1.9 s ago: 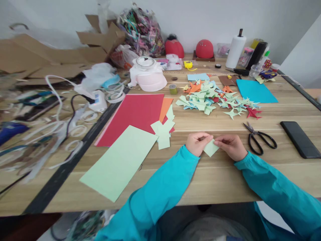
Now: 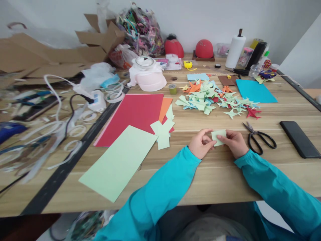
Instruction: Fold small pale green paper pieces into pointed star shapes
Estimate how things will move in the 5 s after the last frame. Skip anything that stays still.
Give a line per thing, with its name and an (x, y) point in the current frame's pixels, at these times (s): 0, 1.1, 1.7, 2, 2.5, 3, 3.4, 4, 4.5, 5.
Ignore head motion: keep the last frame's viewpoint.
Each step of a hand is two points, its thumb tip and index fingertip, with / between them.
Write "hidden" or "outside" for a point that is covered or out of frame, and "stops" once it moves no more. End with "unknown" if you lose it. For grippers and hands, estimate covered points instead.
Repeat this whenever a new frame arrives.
small pale green paper square: (219, 137) (219, 145) (219, 148) (217, 144) (217, 140) (209, 135) (207, 135) (207, 135) (210, 125) (213, 126)
left hand: (218, 142)/(213, 131) (218, 140)/(216, 143) (218, 142)/(215, 147) (217, 139)/(214, 140) (217, 137)/(216, 139) (211, 127)/(210, 127) (210, 127)/(208, 128) (211, 126)/(209, 128) (212, 127)/(209, 123) (213, 130)/(202, 112)
right hand: (218, 136)/(218, 140) (218, 137)/(218, 141) (216, 140)/(217, 143) (217, 137)/(217, 141) (217, 134)/(218, 139) (211, 129)/(210, 135) (210, 131)/(216, 139) (210, 132)/(214, 140) (217, 124)/(218, 135) (217, 124)/(216, 127)

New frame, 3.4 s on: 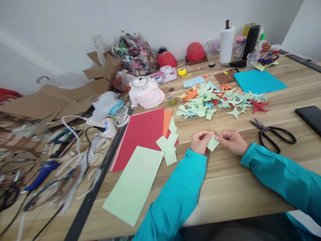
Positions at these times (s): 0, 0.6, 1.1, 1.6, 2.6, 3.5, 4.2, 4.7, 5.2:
small pale green paper square: (213, 143) (213, 142) (214, 131) (217, 131) stops
left hand: (214, 133)/(213, 134) (214, 132)/(213, 134) (215, 134)/(213, 128) (217, 136)/(203, 118) (219, 139)/(215, 128) (217, 137)/(214, 128) (219, 138)/(214, 129) (216, 136)/(214, 134) (216, 136)/(213, 133)
right hand: (215, 138)/(223, 145) (215, 139)/(221, 146) (221, 130)/(225, 139) (220, 129)/(220, 132) (223, 128)/(219, 124) (222, 129)/(219, 124) (220, 133)/(220, 131) (218, 139)/(217, 134) (218, 139)/(218, 132)

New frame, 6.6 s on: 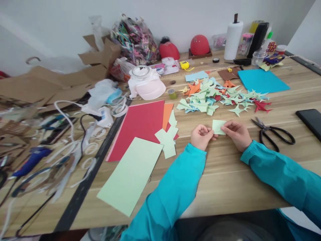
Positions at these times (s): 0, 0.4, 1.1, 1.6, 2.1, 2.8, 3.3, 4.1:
left hand: (217, 130)/(207, 133) (217, 130)/(206, 134) (219, 131)/(208, 135) (218, 131)/(207, 135) (222, 133)/(210, 132) (219, 132)/(212, 131) (220, 130)/(218, 136) (218, 129)/(217, 136)
right hand: (221, 128)/(224, 129) (221, 127)/(225, 128) (222, 127)/(226, 128) (223, 126)/(229, 123) stops

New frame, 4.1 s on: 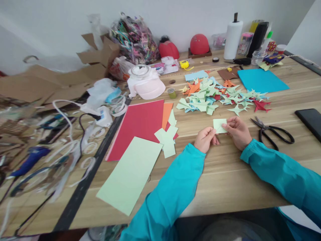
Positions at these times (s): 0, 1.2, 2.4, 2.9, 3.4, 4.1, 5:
small pale green paper square: (220, 126) (219, 132) (220, 135) (221, 133) (220, 130) (225, 131) (222, 132)
left hand: (218, 128)/(216, 136) (223, 135)/(221, 139) (225, 139)/(222, 141) (224, 137)/(222, 140) (221, 133)/(216, 139) (222, 134)/(217, 140) (224, 136)/(214, 142)
right hand: (223, 125)/(228, 122) (219, 132)/(226, 144) (219, 136)/(221, 147) (218, 137)/(223, 145) (220, 130)/(227, 140) (218, 137)/(225, 141) (218, 138)/(224, 145)

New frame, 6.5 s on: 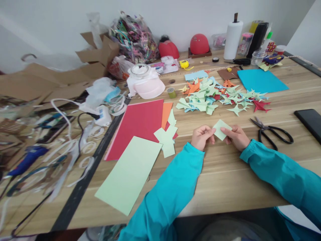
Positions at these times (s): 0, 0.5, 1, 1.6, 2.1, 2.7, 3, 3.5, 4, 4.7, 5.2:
small pale green paper square: (222, 130) (221, 137) (219, 137) (219, 133) (217, 133) stops
left hand: (217, 129)/(211, 136) (221, 133)/(214, 137) (216, 128)/(210, 140) (217, 129)/(212, 138) (212, 126)/(209, 139) (214, 127)/(214, 128) (216, 129)/(216, 130) stops
right hand: (220, 129)/(225, 140) (215, 144)/(220, 146) (215, 145)/(214, 145) (216, 137)/(223, 144) (216, 135)/(220, 144) (224, 124)/(222, 136) (223, 126)/(221, 137) (222, 126)/(222, 138) (223, 124)/(222, 138) (216, 137)/(220, 139) (217, 133)/(219, 138)

